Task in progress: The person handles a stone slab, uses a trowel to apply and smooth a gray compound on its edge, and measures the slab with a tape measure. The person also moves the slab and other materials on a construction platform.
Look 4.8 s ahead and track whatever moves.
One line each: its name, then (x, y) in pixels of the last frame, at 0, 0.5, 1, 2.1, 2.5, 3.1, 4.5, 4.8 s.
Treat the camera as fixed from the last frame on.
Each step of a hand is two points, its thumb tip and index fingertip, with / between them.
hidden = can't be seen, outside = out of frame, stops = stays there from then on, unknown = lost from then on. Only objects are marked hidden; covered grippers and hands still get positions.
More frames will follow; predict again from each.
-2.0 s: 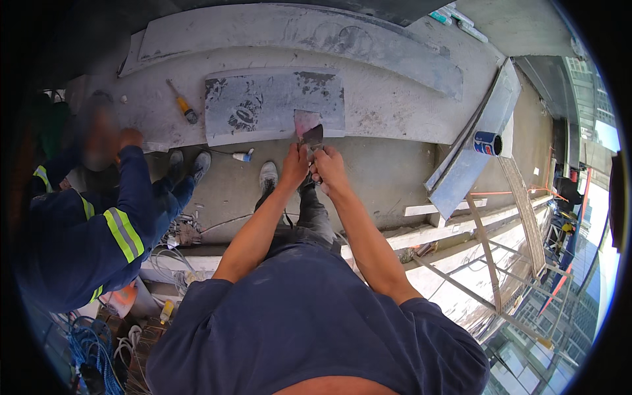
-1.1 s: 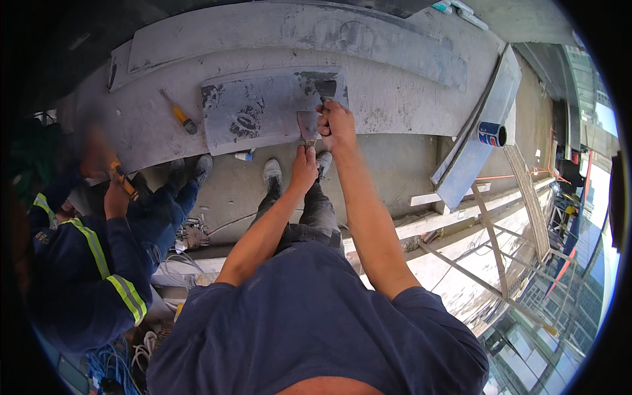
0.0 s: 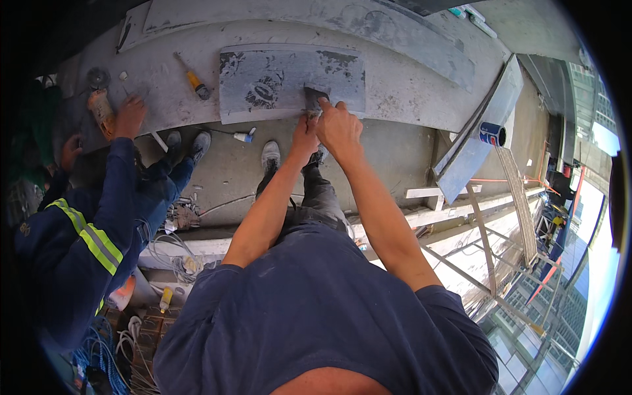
putty knife with pink-stained blade and wooden handle: (310, 111) (313, 106) (313, 108) (311, 107) (312, 108) (299, 109) (287, 110) (302, 116)
putty knife with dark gray blade and wooden handle: (318, 101) (327, 109) (321, 103) (336, 83) (330, 70) (324, 63) (295, 89) (294, 122)
left hand: (319, 124)/(316, 119) (316, 121)/(319, 125) (317, 119)/(319, 123) (312, 118)/(315, 124) (312, 117)/(314, 126) (293, 111)/(301, 127) (290, 122)/(285, 123) (299, 127)/(298, 124)
right hand: (323, 116)/(324, 101) (335, 129)/(332, 114) (323, 122)/(327, 107) (342, 103)/(341, 86) (335, 84)/(335, 70) (329, 79)/(332, 64) (302, 108)/(303, 94) (306, 145)/(312, 128)

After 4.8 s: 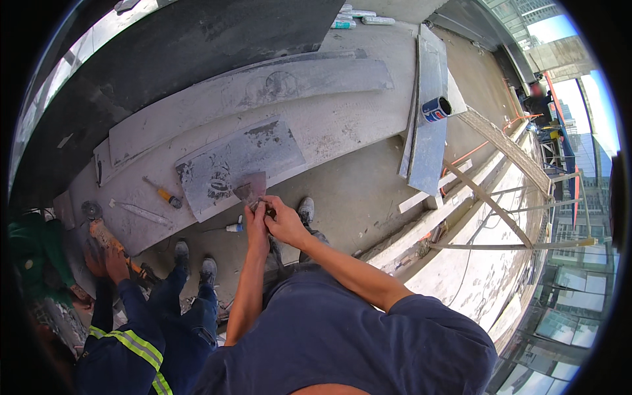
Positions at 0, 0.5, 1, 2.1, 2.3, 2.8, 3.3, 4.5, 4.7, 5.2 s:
putty knife with pink-stained blade and wooden handle: (257, 192) (275, 194) (270, 176) (268, 173) (265, 178) (252, 191) (249, 181) (269, 156) (286, 144) (287, 135)
putty knife with dark gray blade and wooden handle: (250, 199) (316, 187) (279, 188) (275, 181) (270, 173) (262, 184) (253, 193) (357, 65) (353, 31) outside
left hand: (257, 202)/(257, 200) (286, 201)/(287, 198) (280, 195)/(282, 194) (279, 190)/(277, 188) (277, 189)/(279, 189) (254, 194)/(262, 198) (259, 197)/(259, 194) (272, 168)/(275, 172) (290, 155)/(293, 160) (295, 143)/(297, 147)
right hand: (267, 214)/(267, 198) (312, 186)/(303, 192) (284, 203)/(285, 189) (283, 194)/(281, 181) (276, 187)/(274, 174) (273, 200)/(269, 185) (258, 206)/(261, 198) (352, 75)/(357, 66) (348, 35)/(356, 25) outside

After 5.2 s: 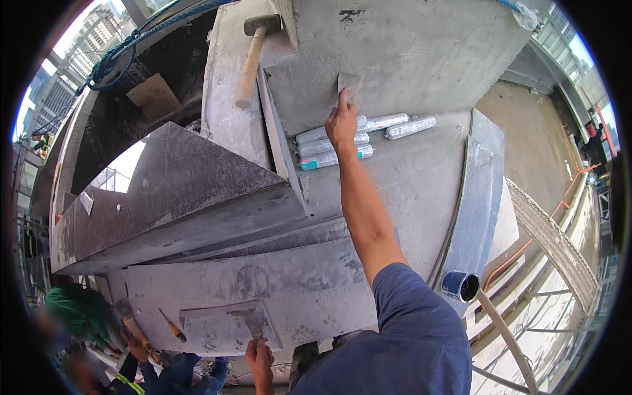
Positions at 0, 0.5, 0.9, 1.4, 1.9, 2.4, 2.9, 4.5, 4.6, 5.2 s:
putty knife with pink-stained blade and wooden handle: (257, 330) (257, 331) (268, 320) (260, 327) (254, 346) (249, 356) (245, 367) (234, 355) (232, 354) (235, 340)
putty knife with dark gray blade and wooden handle: (347, 94) (365, 63) (406, 50) (339, 227) (269, 361) (263, 359) (251, 357) (218, 326) (222, 330) (225, 344)
left hand: (261, 341)/(265, 342) (263, 340)/(267, 342) (267, 336)/(263, 326) (265, 342)/(263, 333) (253, 352)/(262, 356) (248, 362)/(260, 365) (244, 369)/(253, 365) (235, 358)/(244, 362) (233, 358)/(242, 362) (243, 347)/(245, 347)
right hand: (337, 110)/(345, 90) (352, 82)/(367, 67) (383, 61)/(398, 55) (339, 238)/(345, 224) (273, 361)/(275, 360) (263, 360)/(264, 355) (256, 371)/(257, 362) (226, 338)/(219, 324) (229, 341)/(221, 328) (235, 356)/(228, 343)

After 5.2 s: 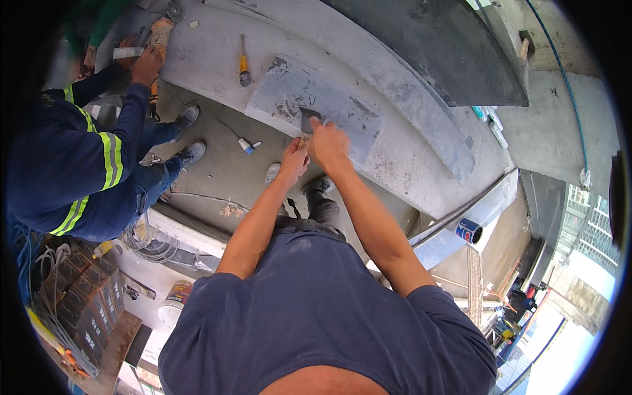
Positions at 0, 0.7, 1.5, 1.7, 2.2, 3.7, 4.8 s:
putty knife with pink-stained blade and wooden handle: (306, 129) (309, 130) (305, 152) (313, 153) (317, 133) (347, 151) (349, 155)
putty knife with dark gray blade and wooden handle: (314, 121) (323, 100) (328, 149) (336, 149) (322, 158) (356, 175) (372, 143)
left hand: (308, 143)/(308, 144) (311, 142)/(311, 143) (317, 159)/(325, 168) (320, 160)/(324, 165) (313, 154)/(315, 152) (345, 160)/(345, 168) (334, 157)/(334, 176)
right hand: (314, 142)/(315, 124) (326, 120)/(328, 105) (329, 159)/(327, 157) (334, 157)/(330, 157) (327, 159)/(321, 164) (361, 175)/(354, 179) (374, 146)/(368, 146)

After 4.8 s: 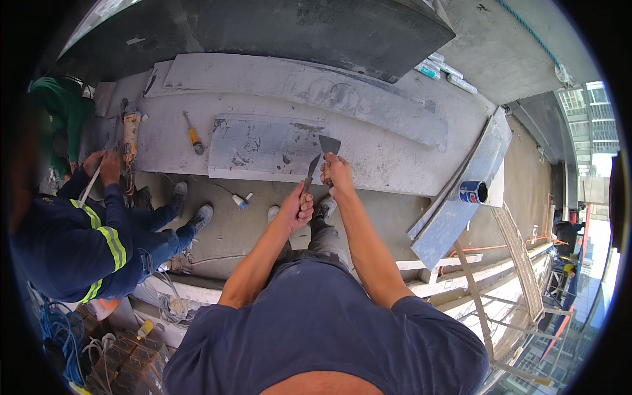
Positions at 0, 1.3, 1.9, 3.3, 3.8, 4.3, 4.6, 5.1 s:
putty knife with pink-stained blade and wooden handle: (310, 175) (225, 171) (242, 144) stops
putty knife with dark gray blade and wooden handle: (329, 154) (329, 174) (352, 151) stops
mallet with wooden handle: hidden outside outside outside (491, 80) (456, 107) (461, 105) (454, 106)
left hand: (299, 182)/(305, 199) (223, 179)/(229, 184) (243, 188)/(233, 176) (264, 249)/(262, 247) (265, 227)/(265, 229) (264, 224)/(263, 227) (272, 234)/(272, 235) (238, 198)/(238, 203)
right hand: (328, 156)/(324, 159) (336, 192)/(341, 178) (342, 168)/(347, 163) outside (501, 105)/(493, 95) (447, 110)/(444, 112) (435, 102)/(436, 103) (392, 95)/(387, 98)

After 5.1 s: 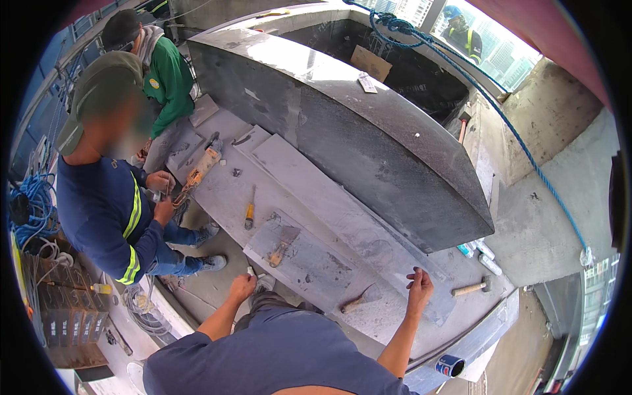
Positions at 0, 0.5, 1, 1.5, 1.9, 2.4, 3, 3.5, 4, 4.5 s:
left hand: (254, 278)/(252, 281) (318, 110)/(320, 92) (326, 256)/(333, 254) (251, 246)/(255, 246) (241, 240)/(243, 236) (238, 233)/(231, 224) (243, 238)/(236, 223) (244, 237)/(238, 223) (239, 239)/(234, 224) (254, 217)/(247, 207)
right hand: (417, 270)/(412, 270) (324, 287)/(324, 283) (304, 303)/(305, 301) (289, 287)/(290, 283) (298, 301)/(301, 297) (296, 315)/(297, 316) (291, 313)/(295, 314) (292, 311)/(293, 311) (289, 323)/(290, 320) (306, 334)/(307, 332)

